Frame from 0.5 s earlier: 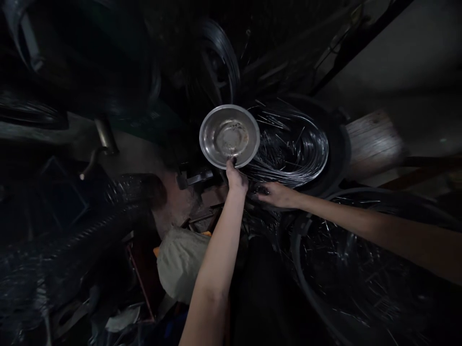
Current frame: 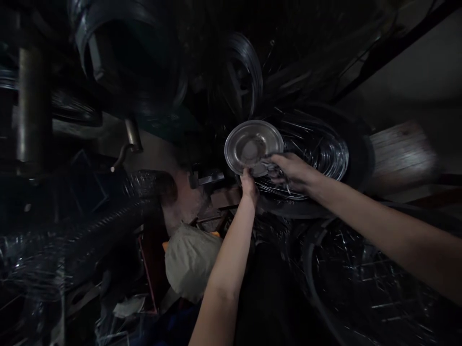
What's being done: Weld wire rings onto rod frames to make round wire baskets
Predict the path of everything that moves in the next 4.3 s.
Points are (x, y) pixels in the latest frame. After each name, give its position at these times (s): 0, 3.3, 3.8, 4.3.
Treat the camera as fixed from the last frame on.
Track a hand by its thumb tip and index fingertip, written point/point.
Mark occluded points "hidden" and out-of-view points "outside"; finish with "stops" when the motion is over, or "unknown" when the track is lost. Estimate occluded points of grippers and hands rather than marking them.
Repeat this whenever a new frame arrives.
round steel bowl: (253, 148) (295, 119) (278, 113) (270, 120)
handful of short wire pieces: (276, 171) (283, 130) (263, 133) (256, 132)
left hand: (249, 166)/(252, 162) (288, 150)/(305, 151) (269, 152)/(280, 150) (261, 151)/(266, 152)

